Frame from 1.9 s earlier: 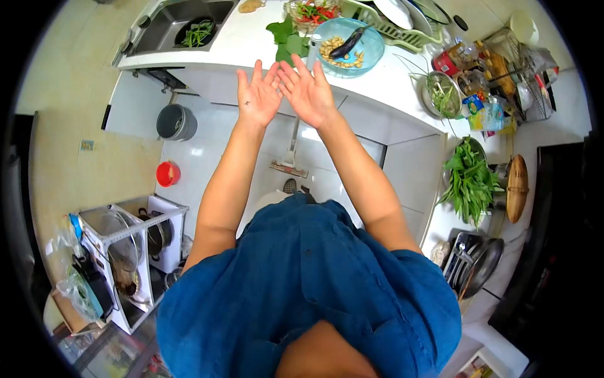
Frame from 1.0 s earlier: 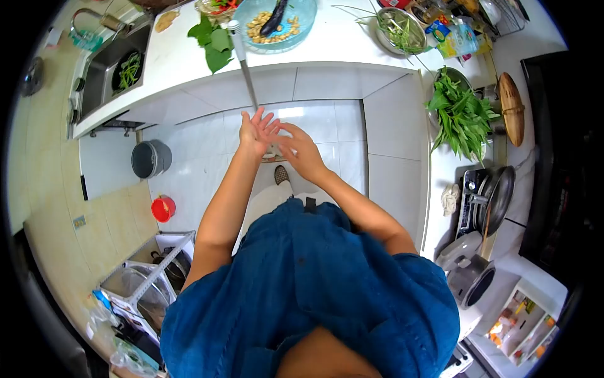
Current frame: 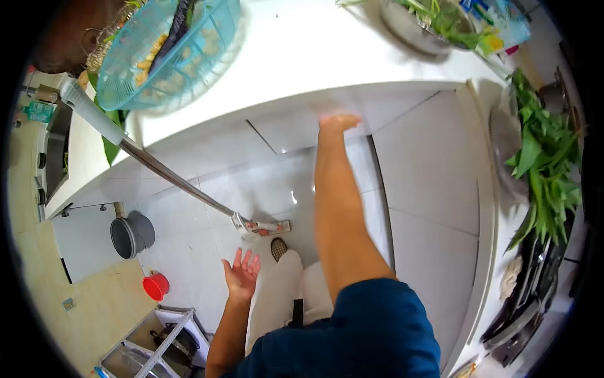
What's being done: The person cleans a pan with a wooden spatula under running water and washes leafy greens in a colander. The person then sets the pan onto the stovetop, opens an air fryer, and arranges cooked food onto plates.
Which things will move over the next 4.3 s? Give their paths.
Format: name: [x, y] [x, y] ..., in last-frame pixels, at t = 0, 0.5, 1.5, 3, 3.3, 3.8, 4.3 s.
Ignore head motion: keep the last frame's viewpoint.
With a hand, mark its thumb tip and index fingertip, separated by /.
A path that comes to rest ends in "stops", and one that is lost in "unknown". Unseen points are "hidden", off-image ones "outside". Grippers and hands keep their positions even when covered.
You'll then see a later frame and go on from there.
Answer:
left hand: [222, 258]/[240, 248] [208, 281]/[225, 270] [72, 255]/[76, 242] [51, 277]/[58, 273] [51, 278]/[55, 276] [32, 236]/[35, 232] [25, 184]/[29, 177]
right hand: [371, 118]/[351, 117] [356, 175]/[345, 172] [73, 258]/[79, 251] [35, 250]/[39, 256] unknown

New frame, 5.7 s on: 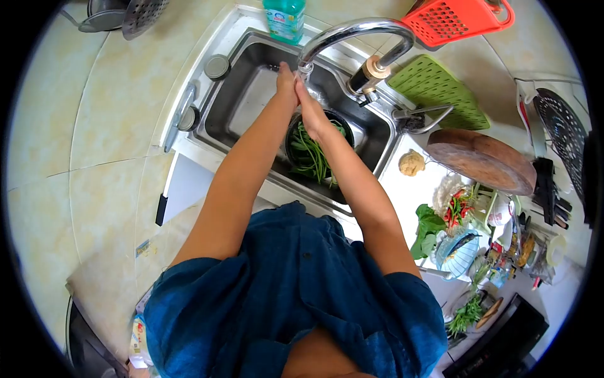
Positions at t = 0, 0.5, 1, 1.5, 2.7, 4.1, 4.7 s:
chrome gooseneck faucet: [359, 26] [359, 26] [359, 26] [359, 26] [359, 26] [359, 26] [373, 67]
left hand: [284, 60]/[298, 69] [278, 66]/[287, 64] [282, 58]/[298, 60] [289, 59]/[306, 65] [299, 62]/[310, 67] [303, 85]/[280, 60] [359, 139]/[361, 113]
right hand: [300, 83]/[294, 79] [309, 58]/[291, 49] [285, 65]/[283, 56] [291, 66]/[292, 61] [304, 91]/[311, 76] [347, 129]/[359, 120] [362, 106]/[367, 104]

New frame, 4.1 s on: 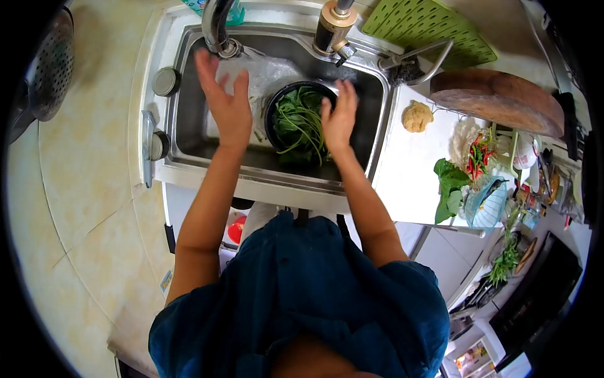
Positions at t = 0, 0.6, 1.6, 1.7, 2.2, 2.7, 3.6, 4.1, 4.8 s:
chrome gooseneck faucet: [215, 15] [339, 18] [333, 57] stops
left hand: [244, 70]/[204, 52] [334, 120]/[325, 83] [288, 120]/[290, 126] [289, 120]/[289, 124] [288, 118]/[287, 122] [289, 125]/[292, 121] [298, 128]/[297, 128] [302, 125]/[300, 117] [304, 120]/[294, 116]
right hand: [327, 100]/[339, 84] [338, 65]/[344, 61] [289, 143]/[290, 128] [297, 134]/[297, 122] [291, 136]/[293, 120] [307, 124]/[315, 114] [297, 141]/[293, 134] [312, 122]/[321, 110] [310, 144]/[307, 130]

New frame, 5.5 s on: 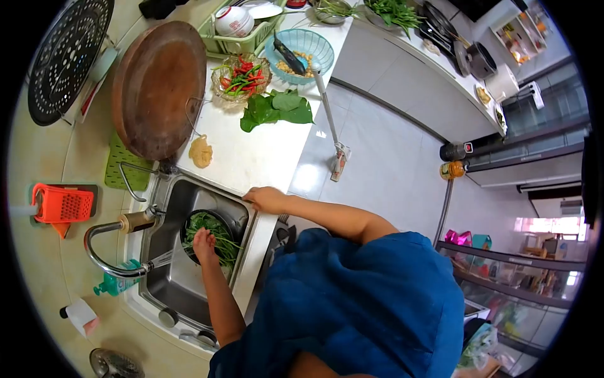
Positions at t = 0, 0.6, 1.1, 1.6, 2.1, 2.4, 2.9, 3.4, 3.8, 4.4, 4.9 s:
gray pressure cooker lid: [462, 59] [462, 59] [462, 59] [462, 59] [462, 59] [461, 56] [463, 61] [488, 55] stops
left hand: [202, 230]/[202, 228] [283, 168]/[284, 168] [407, 104]/[406, 107] [441, 47]/[436, 43] [453, 39]/[450, 28] [447, 35]/[444, 24] [438, 32]/[437, 26] [439, 32]/[437, 25] [438, 32]/[436, 24] [429, 25]/[427, 25] [437, 28]/[432, 29]
right hand: [252, 208]/[245, 199] [383, 160]/[382, 149] [458, 140]/[458, 134] [470, 111]/[470, 108] [470, 64]/[473, 67] [465, 51]/[471, 57] [473, 60]/[474, 60] [498, 59]/[501, 53] [493, 51]/[497, 48] [490, 53]/[494, 49] [478, 54]/[479, 48]

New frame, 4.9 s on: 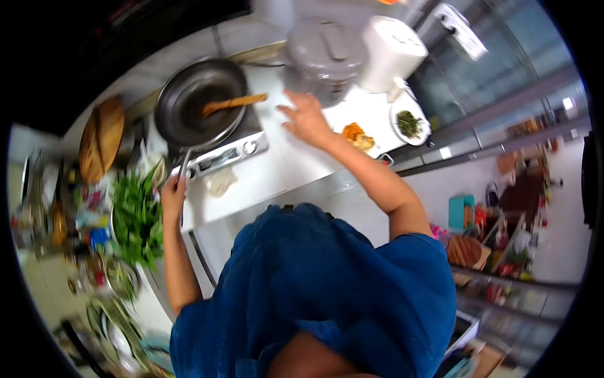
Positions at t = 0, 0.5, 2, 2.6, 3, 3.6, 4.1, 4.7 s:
left hand: [183, 178]/[183, 179] [192, 181]/[177, 173] [195, 187]/[184, 185] [187, 178]/[187, 186] stops
right hand: [286, 125]/[281, 107] [399, 69]/[410, 55] [429, 41]/[437, 32] [336, 117]/[327, 103] [315, 143]/[306, 134] [314, 147]/[305, 140] [309, 149]/[300, 142] [310, 150]/[301, 143]

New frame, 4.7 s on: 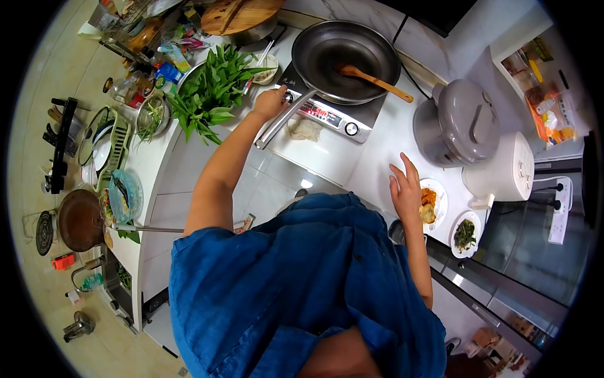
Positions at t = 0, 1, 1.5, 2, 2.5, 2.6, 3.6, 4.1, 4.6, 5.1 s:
white plate with buns and orange food: [429, 205] [429, 205] [421, 208] [408, 198] [393, 183] stops
white plate of cooked greens: [464, 235] [464, 235] [464, 235] [464, 235] [464, 235] [464, 235] [464, 235] [464, 235] [463, 235] [454, 229]
golden baked bun: [437, 216] [437, 216] [437, 216] [437, 216] [416, 197] [412, 195] [407, 194] stops
left hand: [287, 104]/[284, 93] [280, 102]/[281, 89] [286, 105]/[285, 101] [305, 116]/[296, 103] [331, 140]/[326, 126] [339, 153]/[334, 140] [340, 187]/[339, 177] [340, 199]/[339, 190] [366, 209]/[363, 207] [385, 200]/[381, 195]
right hand: [395, 179]/[394, 168] [402, 195]/[405, 186] [443, 225]/[451, 224] [434, 218]/[433, 215] [406, 203]/[417, 196] [401, 202]/[412, 194] [424, 223]/[430, 219] [467, 232]/[466, 229] [451, 247]/[448, 246] [448, 248]/[449, 246]

